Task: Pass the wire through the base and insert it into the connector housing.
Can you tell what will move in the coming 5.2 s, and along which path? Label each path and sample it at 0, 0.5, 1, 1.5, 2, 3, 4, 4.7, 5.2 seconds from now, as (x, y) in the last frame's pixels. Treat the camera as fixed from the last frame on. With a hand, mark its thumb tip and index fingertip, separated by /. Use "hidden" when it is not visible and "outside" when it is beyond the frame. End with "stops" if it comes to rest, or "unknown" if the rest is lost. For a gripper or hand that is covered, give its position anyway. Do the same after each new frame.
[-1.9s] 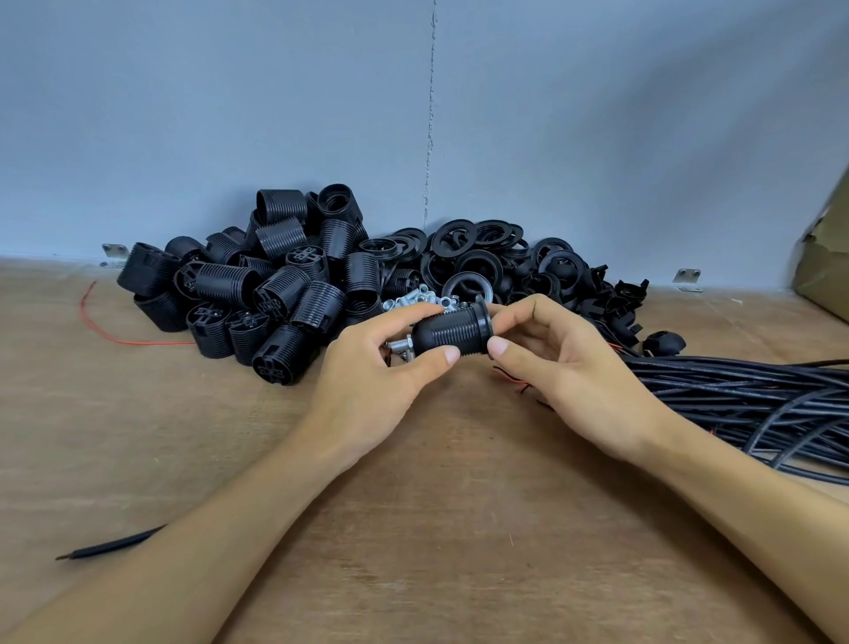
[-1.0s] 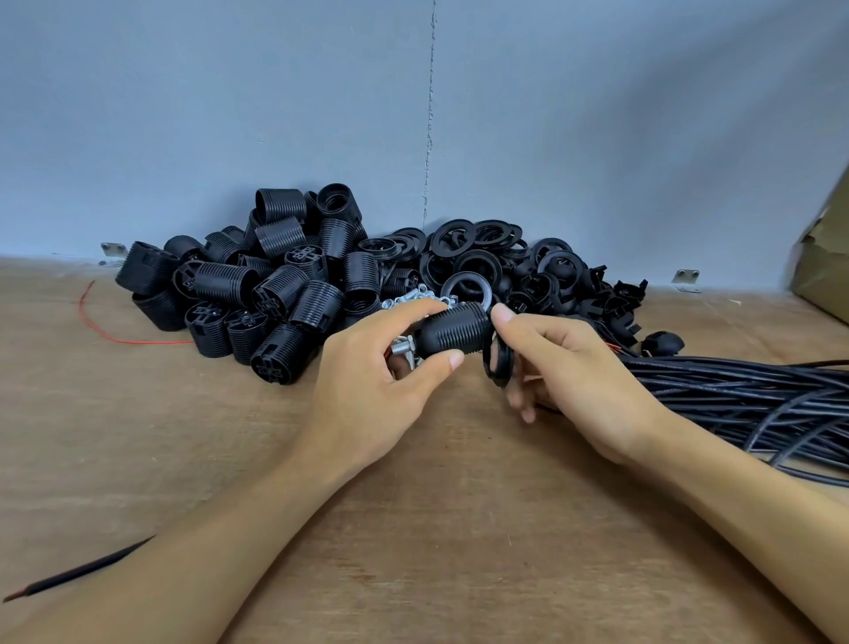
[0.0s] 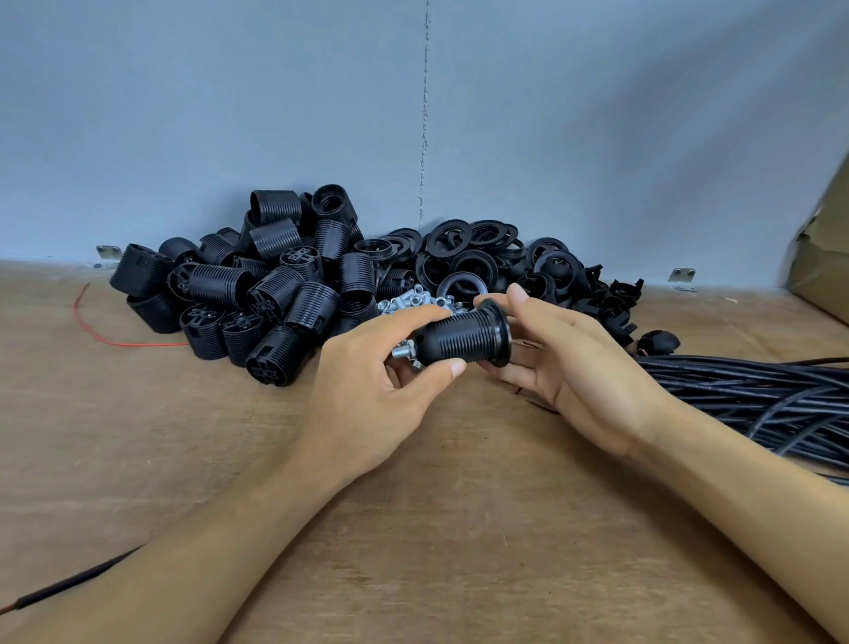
black threaded lamp socket with cable: (458, 337) (458, 345) (461, 340) (462, 344) (439, 332) (426, 316) (444, 327) (456, 275) (531, 220)
black plastic shade ring: (496, 332) (498, 342) (501, 333) (502, 339) (473, 325) (455, 300) (476, 318) (464, 251) (531, 188)
left hand: (453, 361)/(448, 313) (457, 368)/(452, 312) (460, 365)/(455, 312) (461, 366)/(457, 315) (447, 355)/(440, 306) (438, 338)/(429, 297) (453, 342)/(442, 302) (454, 272)/(441, 290) (464, 301)/(504, 319)
right hand: (508, 293)/(470, 306) (498, 300)/(466, 331) (508, 281)/(492, 370) (503, 287)/(506, 334) (501, 304)/(490, 353) (519, 286)/(482, 346) (526, 277)/(470, 309) (467, 304)/(466, 287) (518, 226)/(499, 238)

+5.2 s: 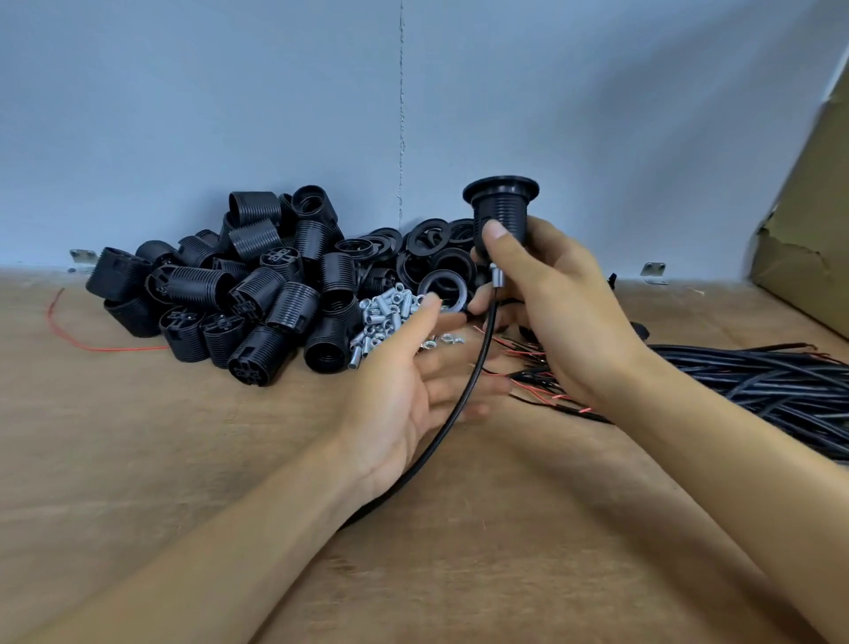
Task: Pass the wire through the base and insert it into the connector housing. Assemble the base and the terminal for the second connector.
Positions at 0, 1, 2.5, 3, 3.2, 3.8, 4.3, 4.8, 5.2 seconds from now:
black threaded lamp socket with cable: (500, 219) (577, 226) (659, 285) (670, 279) stops
black plastic shade ring: (500, 189) (554, 223) (646, 274) (656, 268) stops
left hand: (441, 298)/(481, 315) (463, 356)/(481, 364) (465, 362)/(484, 367) (467, 361)/(482, 363) (475, 382)/(485, 387) (395, 355)/(398, 351) (398, 359)/(401, 353) (406, 348)/(403, 351) (416, 339)/(415, 333)
right hand: (490, 225)/(473, 237) (582, 208)/(575, 215) (640, 293)/(653, 305) (549, 257)/(538, 258) (460, 300)/(454, 289) (464, 319)/(455, 291) (445, 338)/(446, 328) (422, 359)/(417, 352) (424, 339)/(414, 337)

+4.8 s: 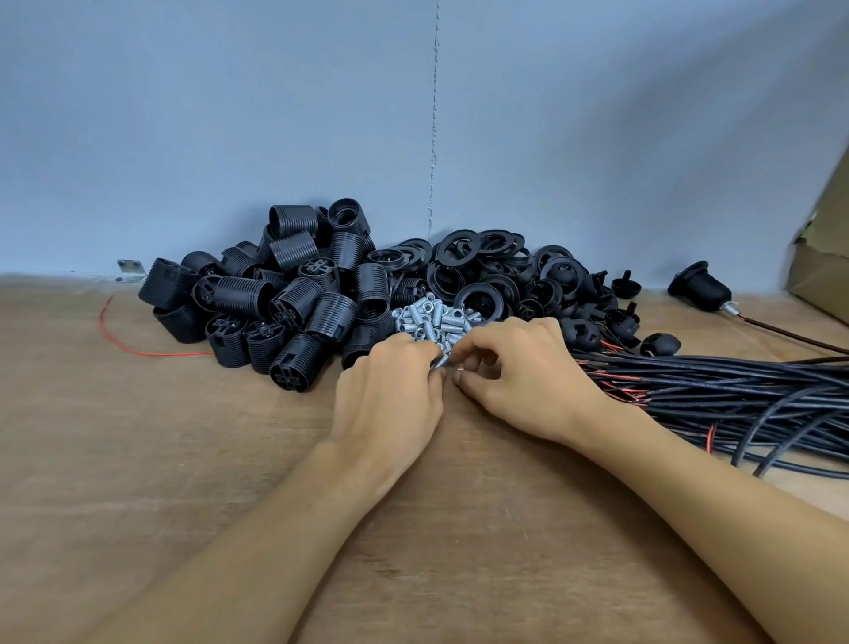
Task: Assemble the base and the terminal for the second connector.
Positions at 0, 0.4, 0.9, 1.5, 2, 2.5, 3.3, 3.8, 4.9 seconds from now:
small threaded metal tube: (440, 360) (449, 348) (469, 367) (466, 373) (470, 369) (469, 331) (470, 337) (465, 337) (482, 331)
small metal hex nut: hidden (463, 380) (463, 380) (468, 384) (466, 379) (461, 336) (464, 337) (462, 336) hidden
left hand: (440, 356)/(436, 358) (450, 347)/(449, 341) (470, 377)/(465, 377) (464, 380)/(462, 390) (458, 380)/(464, 379) (450, 336)/(454, 332) (465, 351)/(466, 329) (461, 347)/(462, 323) (436, 370)/(459, 315)
right hand: (455, 366)/(450, 359) (458, 346)/(448, 345) (475, 361)/(467, 358) (467, 368)/(459, 374) (470, 374)/(470, 367) (471, 337)/(467, 328) (471, 317)/(482, 355) (476, 335)/(471, 339) (486, 328)/(480, 336)

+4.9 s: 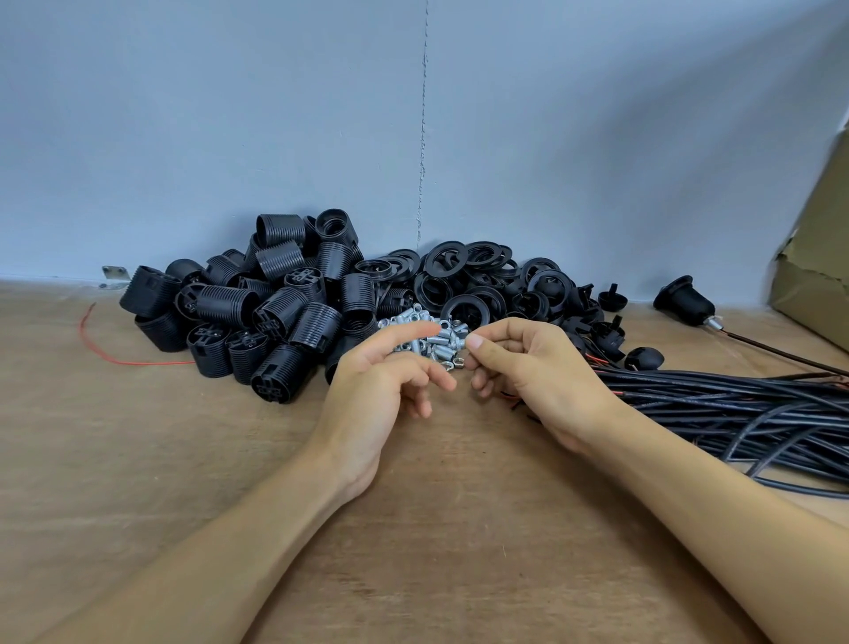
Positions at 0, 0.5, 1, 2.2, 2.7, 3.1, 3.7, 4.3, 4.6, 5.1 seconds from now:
small threaded metal tube: (466, 344) (464, 345) (444, 355) hidden (435, 351) (423, 333) (444, 347) (461, 336) (451, 358) (446, 357)
small metal hex nut: hidden hidden (440, 356) hidden hidden hidden hidden (457, 340) (448, 362) (442, 361)
black domed socket base cap: hidden hidden hidden hidden (561, 331) (467, 354) (441, 387) (442, 392) (435, 382) (430, 374)
left hand: (418, 382)/(442, 327) (420, 384)/(445, 340) (455, 365)/(452, 348) (449, 370)/(449, 359) (431, 356)/(436, 346) (421, 340)/(422, 333) (437, 354)/(441, 346) (463, 409)/(456, 330) (456, 391)/(442, 317) (457, 385)/(448, 323)
right hand: (470, 341)/(464, 348) (470, 341)/(464, 348) (452, 353)/(450, 362) (483, 317)/(475, 331) (529, 334)/(529, 317) (477, 330)/(462, 331) (459, 357)/(445, 353) (475, 332)/(464, 326) (462, 346)/(453, 341) (457, 350)/(450, 345)

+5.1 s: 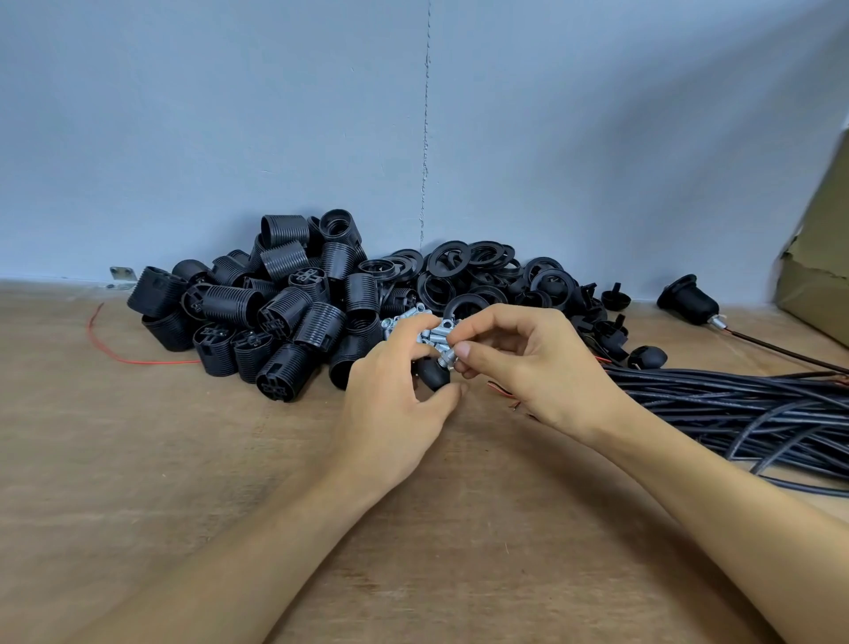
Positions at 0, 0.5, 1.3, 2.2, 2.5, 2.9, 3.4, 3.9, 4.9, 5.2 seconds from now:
small threaded metal tube: (448, 356) (447, 354) (448, 355) (450, 370) (456, 378) (460, 375) (451, 368) (458, 351) (470, 351) (463, 342)
small metal hex nut: (444, 360) (444, 358) (445, 357) (446, 373) (452, 379) (456, 376) (447, 370) (454, 355) (465, 352) (458, 345)
black domed socket base cap: (432, 373) (431, 371) (425, 368) (430, 382) (436, 388) (438, 384) (433, 380) (436, 364) (447, 357) (443, 354)
left hand: (459, 384)/(450, 322) (474, 375)/(450, 324) (460, 386)/(442, 329) (465, 393)/(449, 345) (465, 401)/(460, 351) (464, 394)/(459, 348) (463, 387)/(451, 338) (464, 384)/(452, 333) (463, 381)/(460, 330) (463, 376)/(451, 329)
right hand: (459, 349)/(452, 344) (456, 348)/(450, 343) (460, 351)/(457, 347) (451, 358)/(461, 371) (451, 344)/(500, 388) (449, 341)/(463, 363) (455, 349)/(460, 370) (463, 339)/(462, 351) (467, 319)/(506, 373) (465, 324)/(470, 337)

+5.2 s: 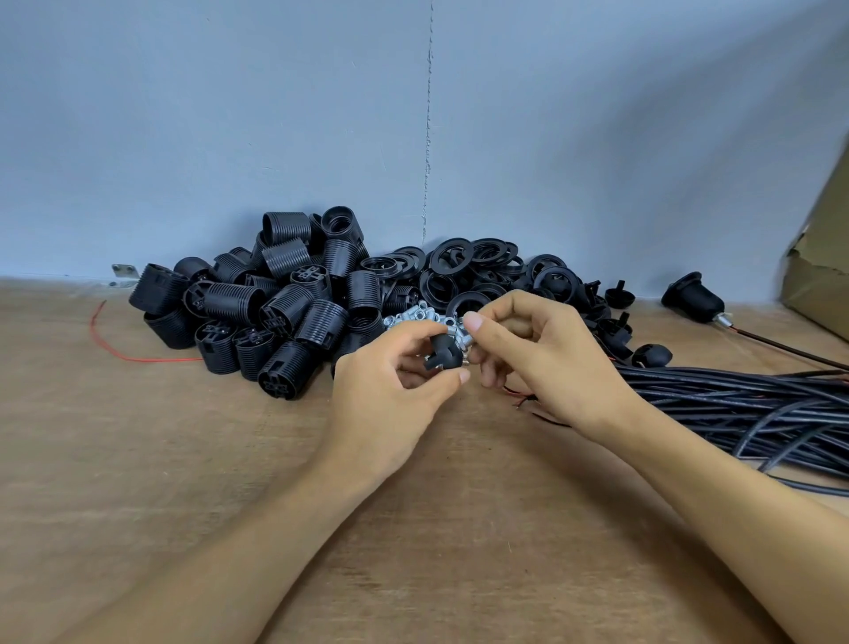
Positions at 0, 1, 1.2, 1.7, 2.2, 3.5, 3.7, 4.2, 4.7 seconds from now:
small threaded metal tube: (466, 340) (480, 354) (468, 338) (474, 350) (482, 347) hidden hidden hidden hidden
small metal hex nut: (460, 343) (474, 355) (464, 342) (470, 351) (476, 350) hidden hidden hidden hidden
black domed socket base cap: (446, 352) (458, 360) (452, 352) (457, 357) (460, 356) (457, 371) (457, 374) (458, 377) (445, 376)
black cable with red lead: hidden hidden hidden hidden hidden hidden hidden (717, 384) (659, 373)
left hand: (465, 374)/(454, 326) (474, 382)/(468, 335) (474, 367)/(466, 332) (476, 375)/(469, 336) (479, 375)/(469, 338) (472, 390)/(474, 352) (470, 392)/(475, 355) (473, 396)/(480, 366) (455, 401)/(472, 364)
right hand: (468, 322)/(472, 334) (470, 321)/(522, 370) (473, 322)/(492, 358) (474, 319)/(516, 371) (475, 311)/(513, 376) (565, 402)/(560, 388) (560, 382)/(562, 376) (596, 384)/(581, 377) (516, 303)/(514, 298)

